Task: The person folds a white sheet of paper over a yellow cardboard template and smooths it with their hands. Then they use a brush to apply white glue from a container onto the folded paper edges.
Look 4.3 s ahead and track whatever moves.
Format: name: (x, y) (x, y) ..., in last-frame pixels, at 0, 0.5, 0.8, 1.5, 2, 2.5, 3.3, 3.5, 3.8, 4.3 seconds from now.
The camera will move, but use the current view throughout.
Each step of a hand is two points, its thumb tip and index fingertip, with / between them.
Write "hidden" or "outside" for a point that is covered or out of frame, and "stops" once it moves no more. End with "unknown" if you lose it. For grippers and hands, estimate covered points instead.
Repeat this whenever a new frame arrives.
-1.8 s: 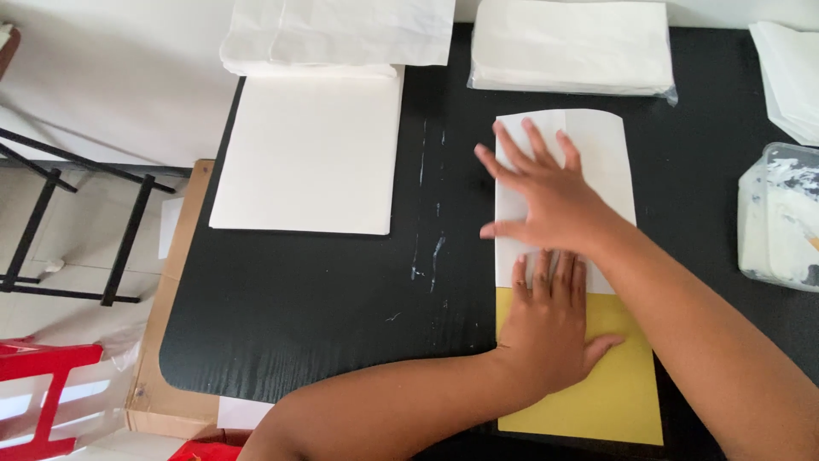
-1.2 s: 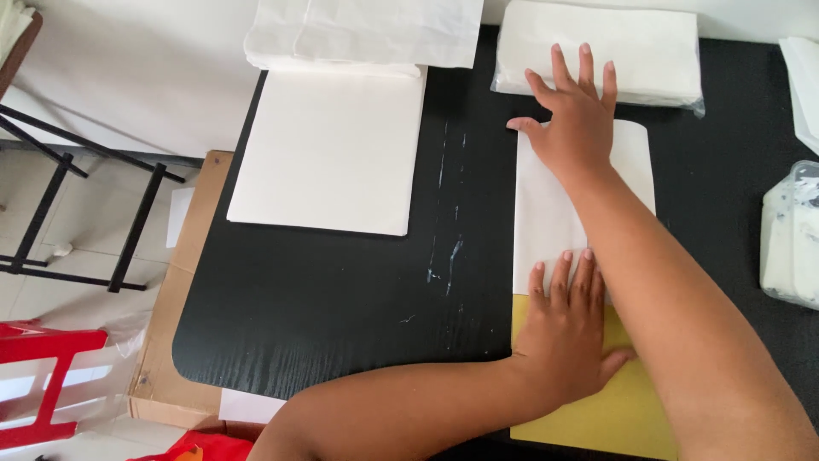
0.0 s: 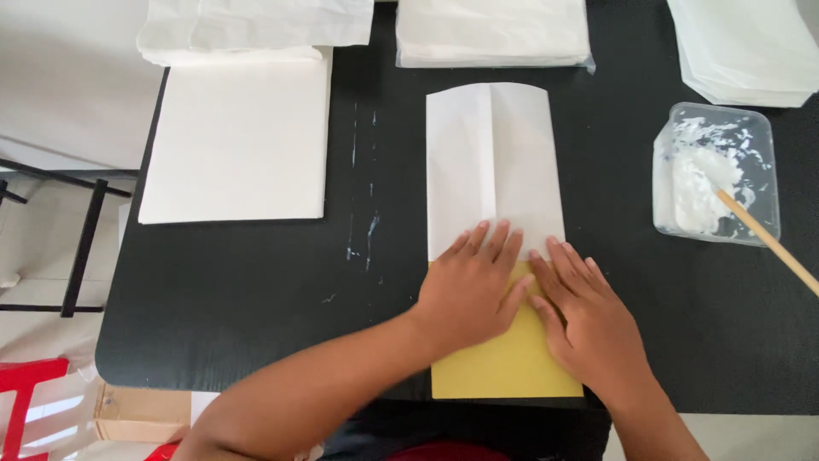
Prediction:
left hand: (525, 282)/(517, 232) (564, 197)/(557, 160) (565, 138)/(554, 106) (479, 288)/(466, 226) (510, 303)/(490, 235) (519, 312)/(510, 252) (519, 315)/(509, 260) (522, 315)/(511, 251) stops
right hand: (537, 300)/(530, 255) (531, 300)/(530, 259) (532, 302)/(529, 260) (535, 299)/(530, 257) (534, 300)/(528, 257) (536, 300)/(528, 258) (421, 220)/(420, 184) (423, 169)/(421, 149) (423, 122)/(417, 111) (414, 118)/(416, 85)

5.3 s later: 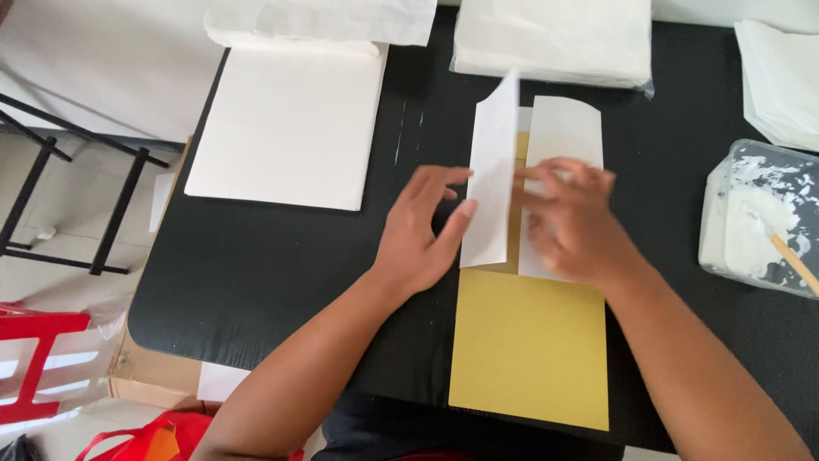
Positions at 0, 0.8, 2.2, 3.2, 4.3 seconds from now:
long wooden glue brush: (784, 257) (784, 257) outside outside outside
left hand: (467, 205)/(471, 175) (464, 227)/(455, 215) (456, 217)/(460, 216) (456, 215)/(460, 212) (462, 218)/(466, 218)
right hand: (536, 224)/(510, 206) (726, 369)/(687, 377) outside outside outside

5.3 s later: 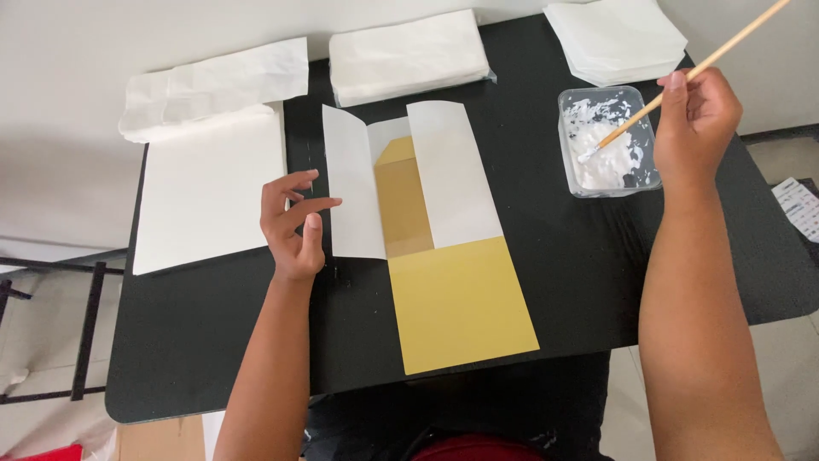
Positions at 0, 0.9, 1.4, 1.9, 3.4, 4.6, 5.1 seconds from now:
folded white paper sheet: (412, 179) (428, 174) (430, 169) (435, 166) (416, 175) (414, 171) (393, 173)
long wooden glue brush: (686, 78) (706, 67) (711, 68) (750, 63) (750, 57) (731, 82) hidden
left hand: (311, 213)/(339, 203) (354, 236)/(372, 205) (445, 287)/(456, 238) (448, 272)/(443, 232) (385, 232)/(375, 229) (411, 253)/(402, 232) (449, 284)/(418, 223)
right hand: (679, 74)/(661, 85) (669, 80)/(651, 96) (671, 84)/(655, 100) (703, 76)/(686, 87) (680, 91)/(680, 95) (710, 86)/(711, 93) unknown

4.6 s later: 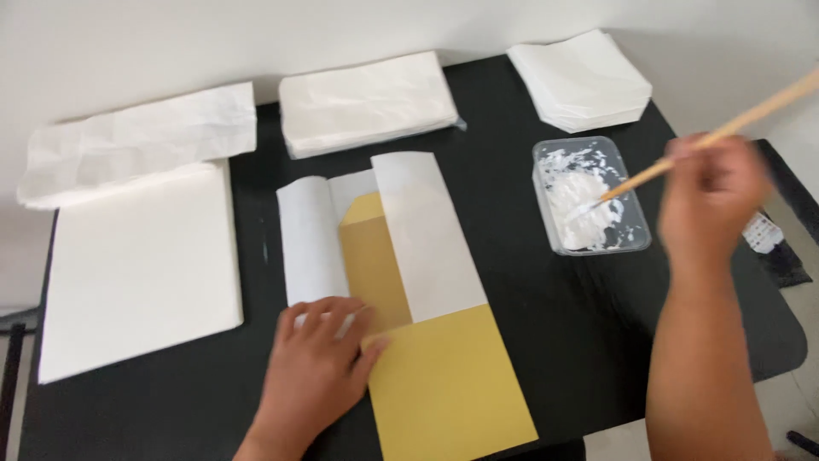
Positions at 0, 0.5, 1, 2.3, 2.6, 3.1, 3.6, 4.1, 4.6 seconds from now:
folded white paper sheet: (381, 243) (357, 242) (345, 244) stops
long wooden glue brush: (704, 142) hidden hidden (260, 197) (258, 198) (261, 194) (266, 182) (265, 192) (273, 186)
left hand: (383, 342)/(371, 317) (429, 372)/(388, 301) (408, 382)/(374, 309) stops

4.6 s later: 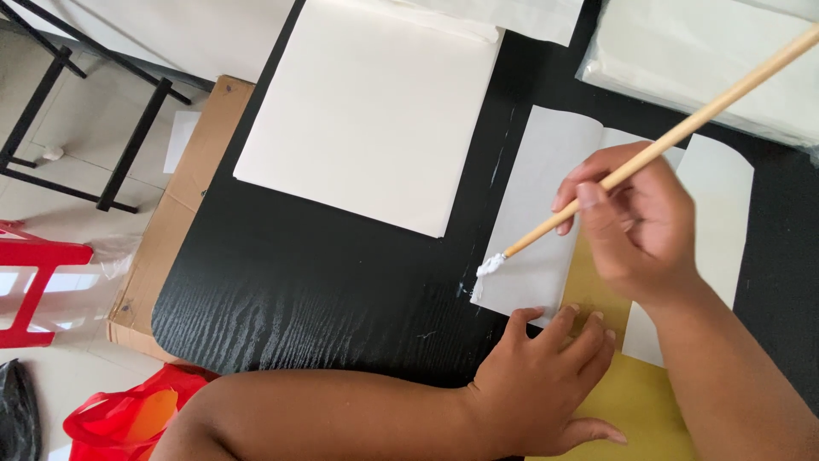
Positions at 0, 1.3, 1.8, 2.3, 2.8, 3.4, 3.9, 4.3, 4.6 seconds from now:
long wooden glue brush: (659, 147) (668, 148) (671, 149) (677, 152) (658, 118) (665, 117) (675, 137) (682, 157) (682, 159)
left hand: (624, 440)/(607, 333) (625, 441)/(607, 333) (625, 441)/(608, 334) (626, 442)/(607, 334) (625, 443)/(608, 335) (625, 442)/(606, 334) (624, 442)/(604, 334) (624, 440)/(607, 333) (609, 433)/(605, 331)
right hand: (580, 192)/(574, 184) (592, 183)/(587, 175) (599, 180)/(595, 175) (609, 172)/(605, 168) (601, 140)/(612, 142) (606, 142)/(617, 141) (613, 159)/(618, 148) (623, 164)/(629, 158) (621, 167)/(628, 160)

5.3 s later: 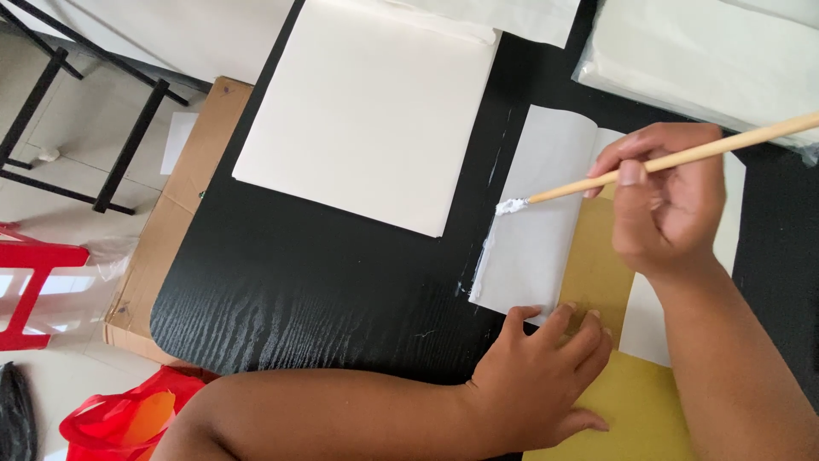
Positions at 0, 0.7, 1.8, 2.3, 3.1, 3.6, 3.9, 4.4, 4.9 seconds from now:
long wooden glue brush: (678, 158) (662, 123) (616, 110) (642, 87) (654, 89) (653, 91) (660, 87) (629, 76) (617, 72)
right hand: (625, 160)/(633, 152) (636, 111)/(651, 123) (587, 115)/(599, 115) (606, 88)/(622, 95) (605, 104)/(612, 94) (604, 110)/(610, 97) (618, 91)/(625, 86) (629, 38)/(651, 54) (613, 34)/(638, 52)

